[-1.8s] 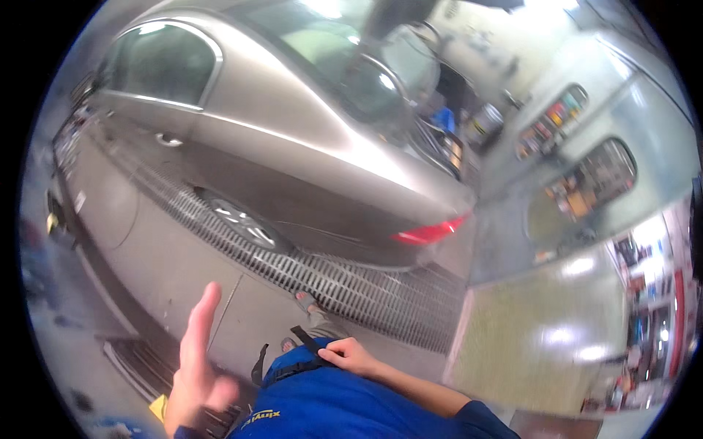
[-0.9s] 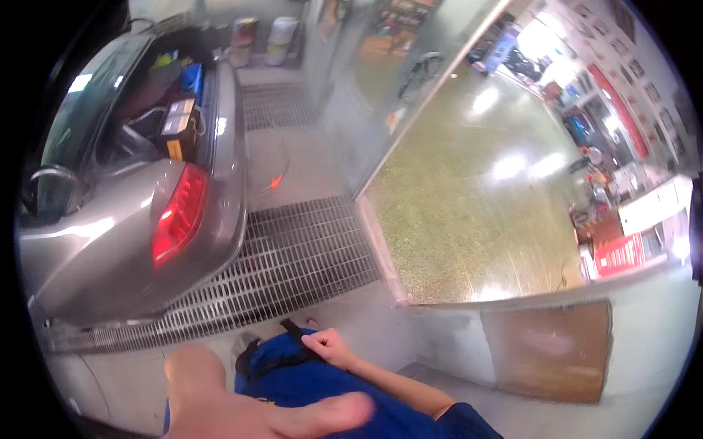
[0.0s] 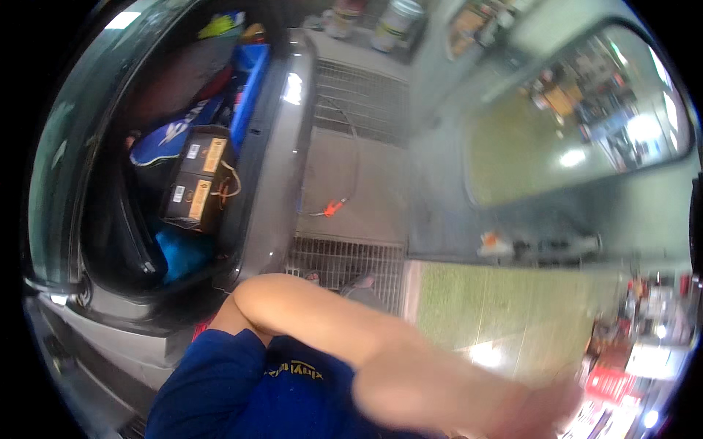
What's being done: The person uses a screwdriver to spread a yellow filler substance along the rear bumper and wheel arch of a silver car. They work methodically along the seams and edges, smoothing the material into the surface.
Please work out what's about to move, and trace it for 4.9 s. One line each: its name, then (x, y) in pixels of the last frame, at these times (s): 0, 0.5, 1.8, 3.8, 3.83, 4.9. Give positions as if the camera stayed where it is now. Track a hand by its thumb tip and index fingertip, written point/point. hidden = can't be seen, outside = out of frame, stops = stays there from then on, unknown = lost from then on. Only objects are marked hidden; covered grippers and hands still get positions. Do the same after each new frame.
orange air blow gun with metal nozzle and hose: (333, 209) (333, 209) (334, 213) (368, 35) (368, 34) outside
left hand: outside (301, 102)/(296, 92) (252, 83)/(236, 76) (324, 54)/(312, 45) (326, 49)/(313, 41) outside
right hand: (368, 311)/(372, 328) (372, 174)/(374, 174) (347, 210)/(339, 205) (381, 35)/(385, 39) (382, 33)/(384, 37) outside

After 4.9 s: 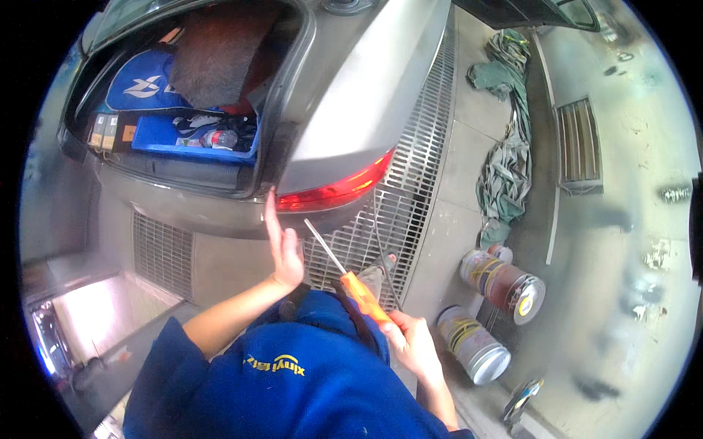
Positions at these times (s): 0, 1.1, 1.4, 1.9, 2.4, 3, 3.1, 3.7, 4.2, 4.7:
orange air blow gun with metal nozzle and hose: (359, 293) (446, 239) (401, 265) (358, 255) (344, 264) (333, 266) (329, 268) (332, 269) (334, 270) (339, 270)
left hand: (288, 225)/(271, 188) (279, 225)/(268, 192) (284, 225)/(274, 194) (294, 219)/(277, 186) (295, 242)/(278, 205) (293, 228)/(273, 202) (292, 230)/(273, 202) outside outside outside
right hand: (377, 326)/(381, 326) (455, 265)/(440, 277) (416, 294)/(408, 291) (379, 298)/(395, 292) (368, 302)/(382, 302) (349, 299)/(362, 292) (344, 298)/(358, 292) (343, 300)/(359, 297) (341, 301)/(359, 299) (348, 300)/(360, 297)

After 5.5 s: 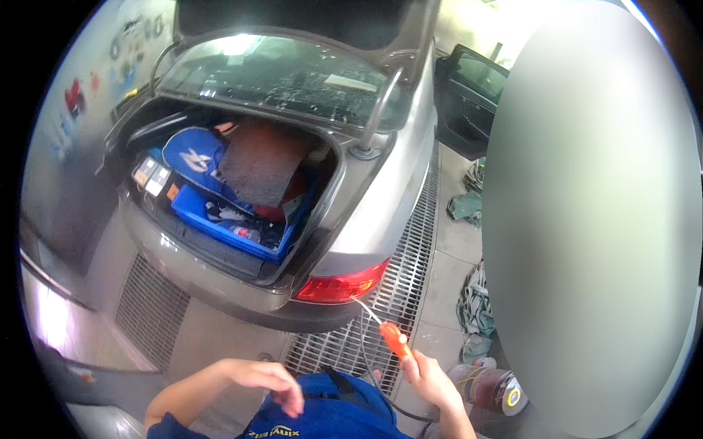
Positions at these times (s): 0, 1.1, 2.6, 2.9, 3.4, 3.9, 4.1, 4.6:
orange air blow gun with metal nozzle and hose: (394, 338) (471, 264) (467, 38) (468, 68) (458, 114) (454, 126) (460, 140) (455, 156)
left hand: (289, 394)/(284, 396) (377, 399)/(378, 407) (491, 222)/(498, 224) (506, 228)/(512, 228) (514, 211)/(520, 212) (517, 219)/(522, 223) (518, 222)/(522, 225) (524, 217)/(528, 223)
right hand: (410, 355)/(409, 364) (482, 280)/(481, 286) (469, 40)/(473, 48) (476, 72)/(476, 76) (466, 116)/(465, 119) (461, 127)/(462, 128) (465, 139)/(466, 140) (461, 157)/(463, 157)

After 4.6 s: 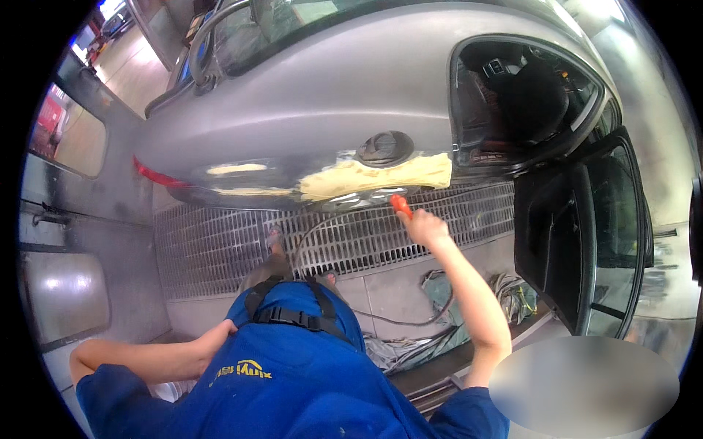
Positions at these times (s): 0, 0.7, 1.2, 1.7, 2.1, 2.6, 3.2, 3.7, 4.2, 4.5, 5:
orange air blow gun with metal nozzle and hose: (400, 205) (306, 226) (219, 246) (205, 225) (204, 227) (175, 230) (149, 215) (143, 206) (122, 185) (128, 175) (121, 169)
left hand: (238, 331)/(250, 347) (205, 348)/(219, 365) (155, 345)/(165, 360) (136, 341)/(143, 350) (123, 331)/(130, 339) (97, 295)/(104, 310) (113, 214)/(126, 193) (131, 212)/(141, 192) (118, 188)/(124, 186) (139, 166)/(139, 181) (155, 155)/(168, 149)
right hand: (399, 214)/(417, 222) (302, 237)/(313, 249) (227, 255)/(212, 265) (202, 234)/(204, 247) (198, 238)/(200, 250) (170, 239)/(170, 250) (142, 219)/(143, 225) (133, 221)/(146, 222) (113, 188)/(116, 192) (117, 177)/(114, 184) (113, 174)/(110, 181)

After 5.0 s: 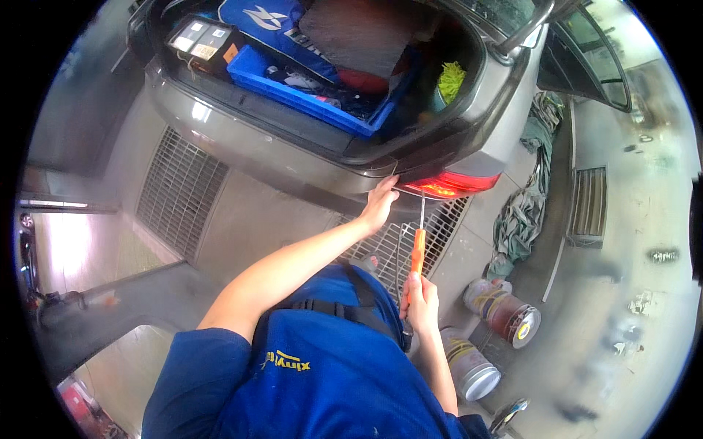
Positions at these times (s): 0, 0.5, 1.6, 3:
orange air blow gun with metal nozzle and hose: (418, 249) (408, 247) (390, 251) (450, 273)
left hand: (393, 197)/(395, 177) (394, 206)/(392, 178) (312, 245)/(319, 229) (326, 283)/(321, 277)
right hand: (415, 273)/(404, 293) (407, 270)/(400, 291) (388, 271)/(387, 292) (448, 286)/(443, 289)

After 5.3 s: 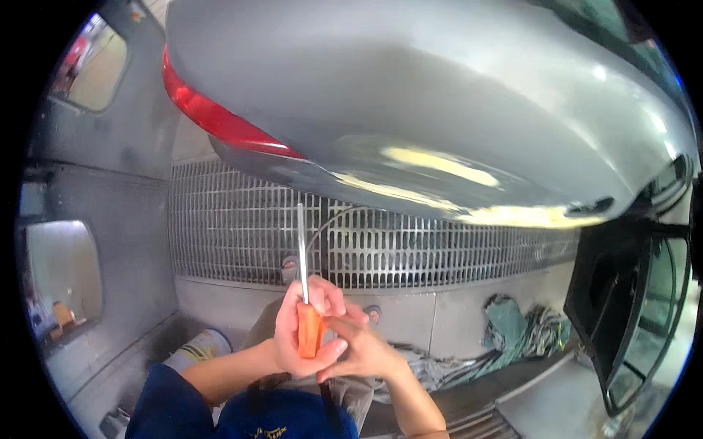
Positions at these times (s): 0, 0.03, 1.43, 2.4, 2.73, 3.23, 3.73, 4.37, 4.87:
orange air blow gun with metal nozzle and hose: (309, 327) (308, 323) (331, 264) (320, 266) (331, 262) (342, 254) stops
left hand: (339, 341)/(319, 306) (339, 333)/(319, 301) (309, 216)/(298, 209) (322, 175)/(301, 172) (316, 165)/(292, 160) (309, 160)/(294, 160) (308, 156)/(293, 158) (303, 152)/(292, 158) (300, 153)/(291, 156)
right hand: (316, 372)/(313, 318) (315, 367)/(311, 315) (337, 294)/(330, 281) (326, 275)/(319, 268) (332, 267)/(326, 262) (343, 271)/(337, 266) (348, 276)/(341, 271) (343, 274)/(343, 251) (346, 276)/(340, 253)

